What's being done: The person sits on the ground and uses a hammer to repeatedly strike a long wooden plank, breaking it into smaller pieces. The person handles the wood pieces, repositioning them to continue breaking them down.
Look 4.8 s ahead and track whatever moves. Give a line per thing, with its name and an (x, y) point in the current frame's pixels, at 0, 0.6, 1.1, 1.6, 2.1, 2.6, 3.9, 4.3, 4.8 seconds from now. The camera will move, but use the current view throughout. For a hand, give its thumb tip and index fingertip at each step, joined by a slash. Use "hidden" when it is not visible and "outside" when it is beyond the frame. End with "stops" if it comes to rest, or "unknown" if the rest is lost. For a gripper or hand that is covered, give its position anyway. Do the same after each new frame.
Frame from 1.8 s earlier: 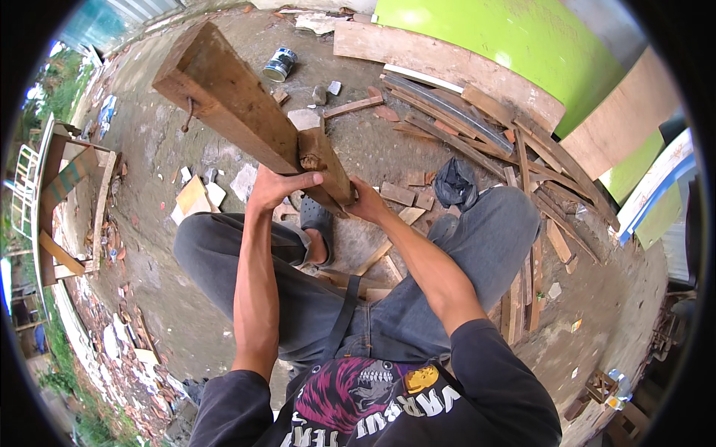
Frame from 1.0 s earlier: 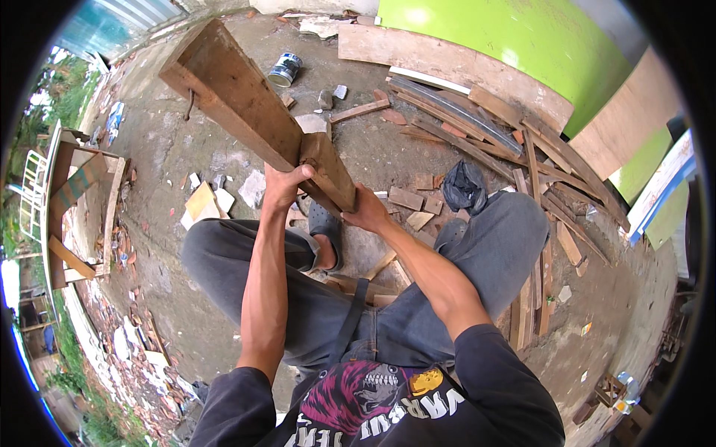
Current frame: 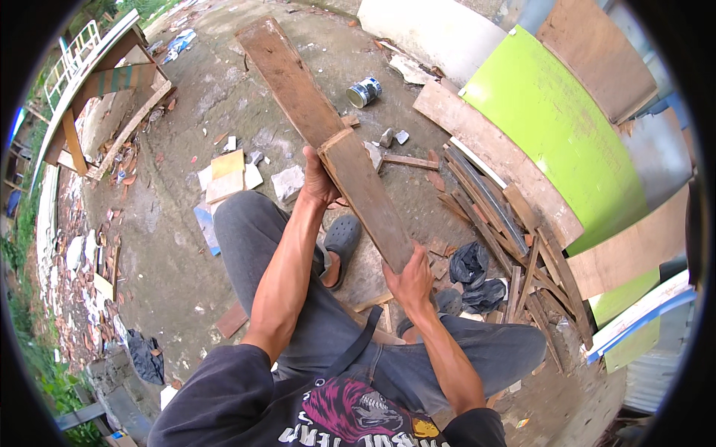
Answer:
long wooden plank with nails: (313, 117) (329, 119) (297, 114) (318, 147) (331, 177) (339, 174) (337, 141) (322, 137) (307, 128)
short wooden plank: (367, 199) (382, 199) (356, 207) (347, 207) (351, 222) (369, 216) (364, 217) (356, 206) (353, 190)
left hand: (298, 153)/(353, 135) (366, 149)/(343, 141) (305, 134)/(312, 127) (264, 142)/(281, 125) (227, 146)/(246, 123) (240, 141)/(256, 129) (358, 181)/(331, 152) (339, 167)/(322, 147) (342, 174)/(323, 159)
right hand: (388, 264)/(413, 241) (397, 265)/(423, 241) (383, 273)/(408, 230) (394, 274)/(420, 229) (471, 269)/(482, 238) (445, 272)/(470, 233) (410, 291)/(411, 290) (405, 275)/(406, 274) (367, 212)/(365, 208)

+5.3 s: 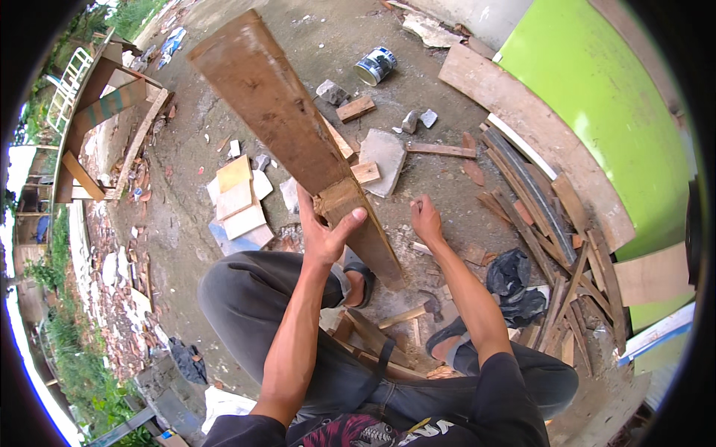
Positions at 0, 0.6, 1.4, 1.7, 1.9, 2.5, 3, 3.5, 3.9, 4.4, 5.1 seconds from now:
long wooden plank with nails: (304, 148) (399, 156) (393, 165) (393, 167) (392, 167) (384, 167) (353, 172) (369, 174) (361, 192) (370, 176) (384, 190)
short wooden plank: (364, 235) (401, 255) (405, 254) (403, 259) (402, 260) (401, 256) (393, 255) (394, 278) (399, 263) (395, 280) (402, 275)
left hand: (364, 212)/(324, 171) (419, 233)/(383, 186) (423, 244)/(376, 193) (418, 238)/(372, 192) (414, 234)/(370, 193) (413, 244)/(367, 200) (399, 240)/(354, 206) (400, 235)/(362, 201) (408, 265)/(363, 218) (402, 239)/(364, 209) (422, 268)/(377, 225)
right hand: (414, 203)/(417, 204) (411, 242)/(419, 241) (433, 238)/(434, 237) (405, 245)/(408, 241) (399, 247)/(403, 242) (442, 217)/(446, 216) (413, 261)/(415, 250) (384, 254)/(395, 257) (505, 206)/(506, 214) (386, 257)/(402, 262) (415, 276)/(430, 281)

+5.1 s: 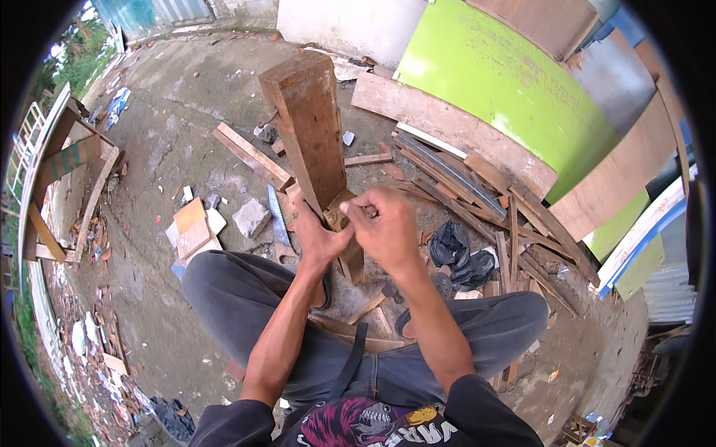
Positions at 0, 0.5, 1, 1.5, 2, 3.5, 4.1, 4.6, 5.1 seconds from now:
long wooden plank with nails: (317, 162) (313, 159) (315, 155) (317, 156) (308, 147) (274, 175) (233, 225) (229, 228) (213, 244)
short wooden plank: (349, 248) (347, 238) (348, 252) (346, 237) (336, 197) (386, 186) (373, 181) (363, 187) (240, 161)
left hand: (357, 212)/(317, 190) (356, 206)/(314, 184) (352, 201)/(316, 183) (357, 206)/(318, 181) (350, 190)/(308, 171) (296, 189)/(293, 187) (240, 218)/(238, 216) (232, 218)/(230, 223) (215, 232)/(218, 238)
right hand: (349, 203)/(362, 207) (405, 168)/(411, 175) (342, 198)/(353, 200) (400, 172)/(402, 174) (337, 232)/(357, 200) (385, 227)/(396, 218) (416, 220)/(423, 199) (402, 230)/(407, 209) (266, 193)/(275, 171)

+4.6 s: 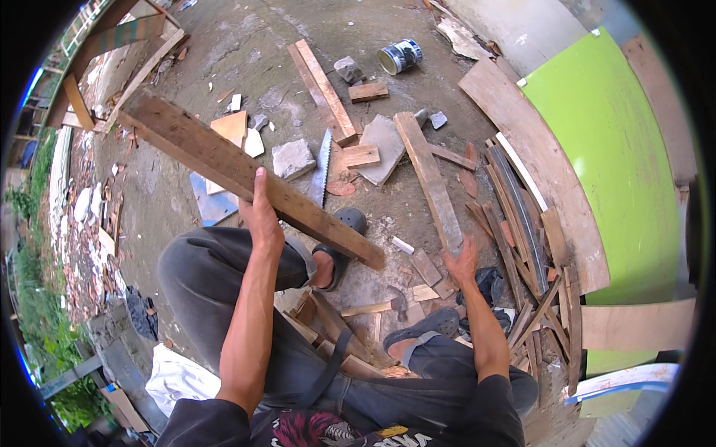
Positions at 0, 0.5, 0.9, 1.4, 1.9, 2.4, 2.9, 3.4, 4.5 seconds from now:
long wooden plank with nails: (252, 182) (227, 193) (232, 195) (239, 201) (258, 196) (267, 191) (276, 170) (334, 176) (380, 235)
short wooden plank: (430, 182) (305, 92) (288, 98) stops
claw hammer with wooden handle: (375, 307) (375, 307) (375, 307) (375, 307) (375, 307) (372, 308) (423, 294) (441, 411) (436, 362)
left hand: (259, 175)/(258, 174) (232, 184)/(236, 186) (231, 184)/(240, 189) (241, 184)/(250, 186) (263, 182)/(264, 179) (265, 182)/(265, 178) (287, 175)/(286, 161) (356, 212)/(343, 175) (388, 296)/(390, 239)
right hand: (445, 252)/(462, 233) (318, 146)/(339, 125) (337, 170)/(348, 166) (417, 261)/(424, 268) (388, 303)/(386, 315) (373, 295)/(375, 300) (417, 273)/(419, 272) (449, 325)/(457, 308) (431, 319)/(437, 321)

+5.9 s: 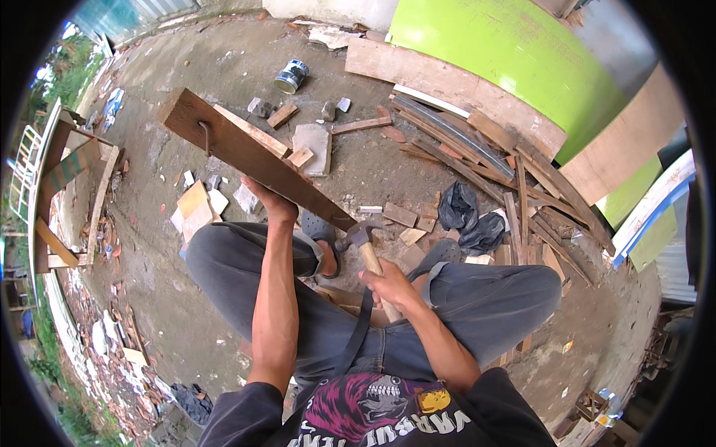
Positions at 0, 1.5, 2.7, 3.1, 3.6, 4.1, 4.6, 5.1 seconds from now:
long wooden plank with nails: (260, 163) (292, 144) (363, 188) (359, 186) (362, 185) (358, 190) (360, 193) (359, 188)
claw hammer with wooden handle: (370, 260) (454, 200) (422, 219) (417, 227) (416, 234) (405, 236) (448, 226) (450, 236)
left hand: (230, 181)/(284, 165) (315, 144)/(285, 143) (345, 161)/(335, 174) (371, 232)/(354, 237) (374, 233)/(350, 230) (366, 231)/(352, 223) (368, 233)/(354, 228) (389, 230)/(392, 206)
right hand: (362, 271)/(368, 272) (435, 196)/(432, 201) (412, 220)/(412, 225) (407, 229)/(410, 234) (407, 239)/(409, 244) (398, 248)/(400, 245) (444, 246)/(447, 227) (460, 249)/(455, 237)

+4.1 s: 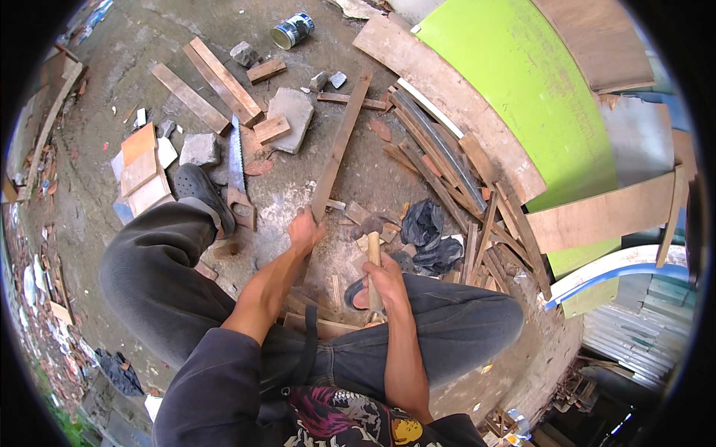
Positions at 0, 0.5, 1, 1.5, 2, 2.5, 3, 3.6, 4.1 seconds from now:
claw hammer with wooden handle: (374, 253) (426, 259) (419, 265) (416, 258) (397, 229) (353, 195) (356, 185) (353, 169) (350, 171)
small flat wooden block: (358, 212) (358, 212) (358, 212) (365, 219) (328, 202) (326, 203) (325, 203) (331, 202) (337, 205)
left hand: (324, 225)/(310, 211) (325, 228)/(311, 217) (347, 229)/(358, 205) (344, 225)/(351, 209) (311, 211)/(314, 190) (322, 204)/(301, 190) (323, 204)/(311, 200) stops
right hand: (363, 263)/(364, 257) (417, 278)/(421, 256) (427, 279)/(423, 265) (425, 270)/(423, 265) (416, 234)/(414, 226) (386, 144)/(380, 172) (366, 131)/(363, 143) (364, 121)/(364, 123) (368, 119)/(364, 124)

